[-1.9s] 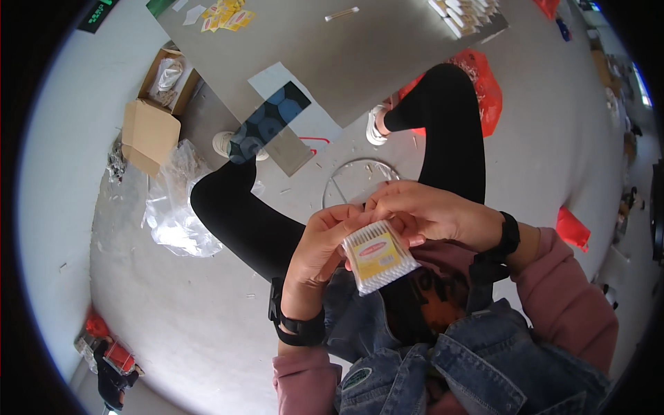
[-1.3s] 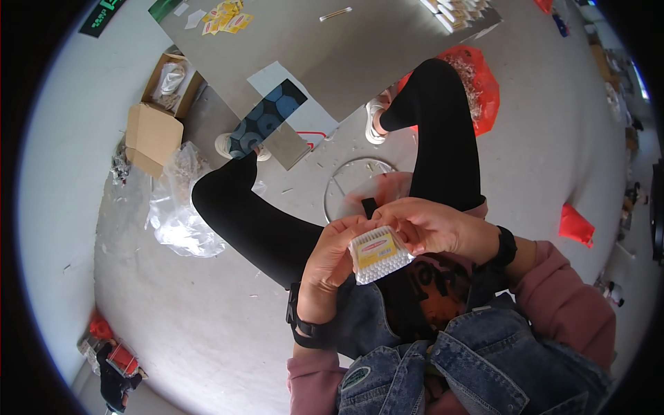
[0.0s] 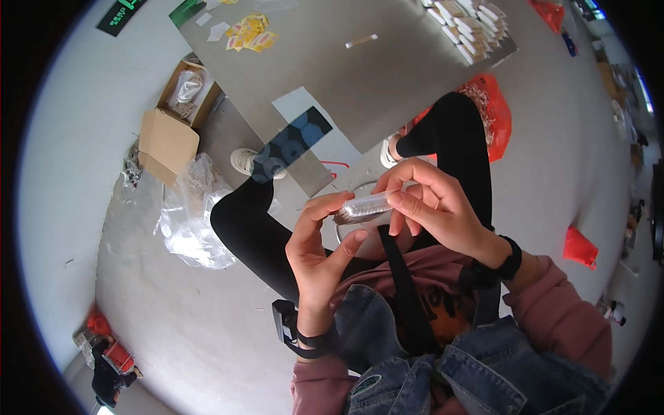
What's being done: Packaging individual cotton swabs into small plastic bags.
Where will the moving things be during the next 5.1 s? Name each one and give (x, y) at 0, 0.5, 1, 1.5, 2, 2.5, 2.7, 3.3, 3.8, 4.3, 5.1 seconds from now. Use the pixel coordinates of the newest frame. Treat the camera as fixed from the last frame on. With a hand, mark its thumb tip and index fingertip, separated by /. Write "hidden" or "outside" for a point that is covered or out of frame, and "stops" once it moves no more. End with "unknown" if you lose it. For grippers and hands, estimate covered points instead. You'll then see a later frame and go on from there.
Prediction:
small plastic bag of cotton swabs with yellow label: (365, 209) (336, 154) (331, 149) (344, 159) (341, 148) (344, 147) (345, 147) (344, 149) (344, 142) (348, 147) (339, 158)
left hand: (366, 233)/(347, 201) (325, 169)/(316, 155) (326, 162)/(313, 149) (337, 170)/(334, 161) (342, 171)/(344, 169) (353, 173)/(352, 171) (352, 172)/(353, 170) (357, 171)/(354, 167) (354, 168)/(354, 165) (353, 166)/(355, 167) (298, 165)/(307, 162)
right hand: (391, 199)/(390, 200) (356, 145)/(355, 144) (347, 140)/(346, 139) (348, 147)/(347, 144) (356, 174)/(359, 164) (363, 169)/(367, 164) (362, 169)/(367, 164) (365, 163)/(367, 158) stops

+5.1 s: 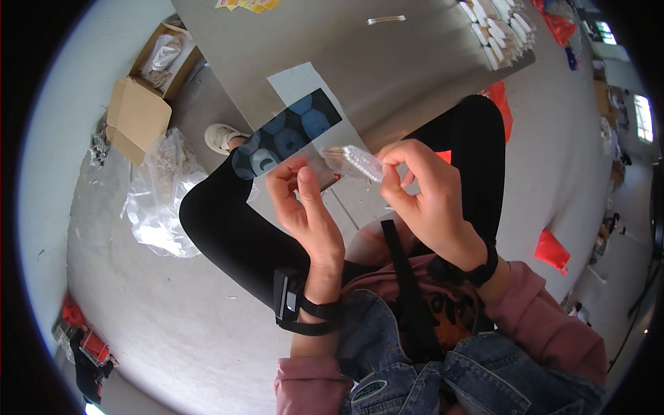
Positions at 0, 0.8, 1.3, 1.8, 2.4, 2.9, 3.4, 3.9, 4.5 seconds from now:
small plastic bag of cotton swabs with yellow label: (354, 163) (331, 216) (334, 215) (335, 214) (339, 216) (332, 191) (338, 151) (343, 145) (343, 151)
left hand: (301, 166)/(309, 161) (292, 164)/(312, 197) (298, 162)/(315, 195) (304, 161)/(320, 192) (295, 163)/(313, 189) (271, 162)/(305, 182) (345, 160)/(334, 136) (340, 160)/(341, 146) (337, 154)/(335, 146)
right hand: (383, 172)/(391, 167) (358, 239)/(360, 229) (364, 230)/(364, 223) (367, 227)/(367, 223) (395, 241)/(402, 231) (365, 210)/(362, 184) (362, 142)/(357, 140) (356, 147)/(354, 143) (357, 140)/(359, 137)

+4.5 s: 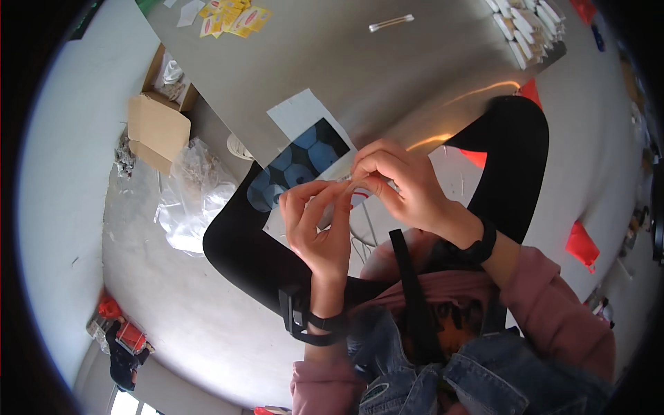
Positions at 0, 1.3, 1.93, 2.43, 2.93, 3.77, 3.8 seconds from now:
small plastic bag of cotton swabs with yellow label: (348, 185) (348, 173) (343, 180) (346, 179) (349, 174) (357, 171) (357, 172)
left hand: (343, 185)/(339, 180) (333, 196)/(326, 197) (322, 204)/(315, 192) (331, 189)/(326, 182) (345, 186)/(338, 177) (361, 178)/(357, 168) (361, 178)/(358, 168)
right hand: (362, 171)/(363, 171) (375, 170)/(375, 167) (369, 167)/(374, 165) (369, 168)/(372, 165) (370, 169)/(372, 168) (377, 167)/(375, 168) (377, 167)/(376, 167)

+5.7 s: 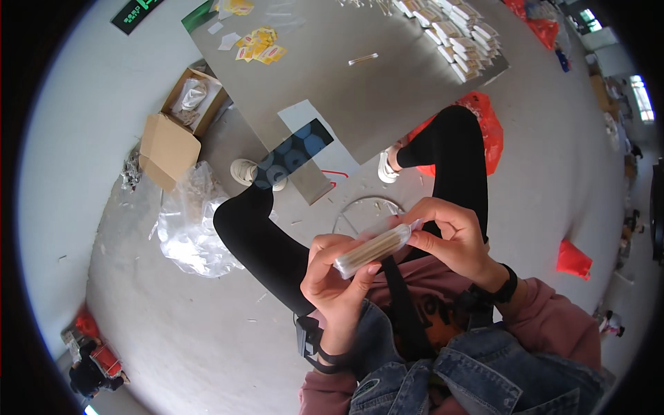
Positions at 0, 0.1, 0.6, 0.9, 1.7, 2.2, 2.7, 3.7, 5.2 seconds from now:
small plastic bag of cotton swabs with yellow label: (373, 250) (375, 255) (399, 276) (403, 273) (379, 240) (392, 243) (397, 254) (413, 250) (414, 164)
left hand: (382, 262)/(358, 244) (388, 267)/(363, 246) (409, 277)/(394, 252) (409, 277)/(396, 250) (375, 253)/(350, 232) (403, 259)/(381, 232) (413, 263)/(389, 233) (392, 259)/(379, 248) (414, 183)/(399, 163)
right hand: (403, 238)/(406, 227) (402, 243)/(403, 232) (393, 256)/(385, 249) (393, 254)/(385, 247) (417, 240)/(418, 226) (422, 230)/(417, 213) (411, 252)/(396, 224) (424, 251)/(420, 227) (433, 165)/(425, 148)

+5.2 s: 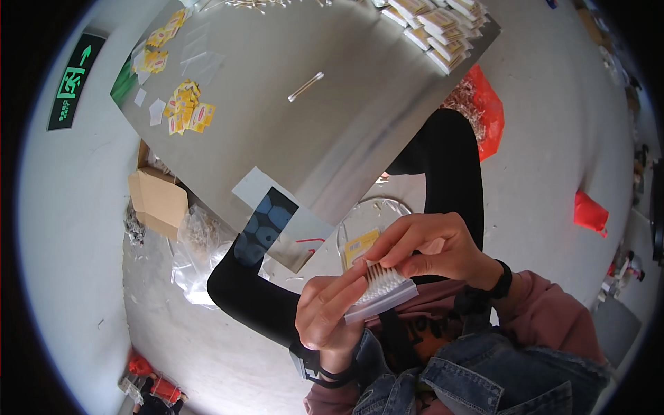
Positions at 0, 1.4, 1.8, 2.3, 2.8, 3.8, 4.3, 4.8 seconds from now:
small plastic bag of cotton swabs with yellow label: (376, 278) (316, 267) (309, 224) (302, 218) (303, 219) (300, 229) (301, 229) (308, 206)
left hand: (379, 293)/(358, 277) (329, 271)/(303, 253) (315, 234)/(298, 218) (318, 226)/(299, 207) (314, 214)/(308, 204) (318, 229)/(319, 215) (327, 230)/(319, 220) (315, 214)/(299, 198)
right hand: (399, 273)/(385, 264) (338, 262)/(310, 249) (325, 224)/(304, 210) (317, 207)/(308, 203) (310, 195)/(309, 194) (312, 208)/(311, 203) (309, 216)/(313, 210) (321, 208)/(307, 191)

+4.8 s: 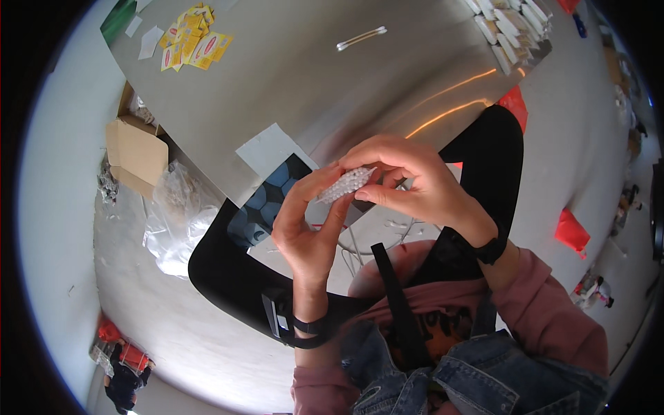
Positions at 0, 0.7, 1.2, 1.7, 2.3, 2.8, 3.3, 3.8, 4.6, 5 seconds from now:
small plastic bag of cotton swabs with yellow label: (344, 186) (349, 184) (350, 185) (344, 175) (351, 177) (354, 177) (343, 173) (349, 167) (326, 213) (343, 250)
left hand: (347, 196)/(334, 174) (348, 194)/(338, 172) (350, 192)/(340, 173) (347, 187)/(324, 157) (357, 193)/(341, 176) (360, 190)/(345, 172) (346, 185)/(334, 169) (346, 175)/(342, 167) (292, 207)/(310, 190) (321, 221)/(337, 205)
right hand: (362, 192)/(350, 168) (369, 182)/(351, 167) (370, 189)/(352, 169) (364, 175)/(355, 158) (368, 172)/(358, 157) (371, 168)/(364, 159) (358, 172)/(355, 168) (363, 166)/(365, 164) (370, 285)/(351, 186) (343, 280)/(339, 239)

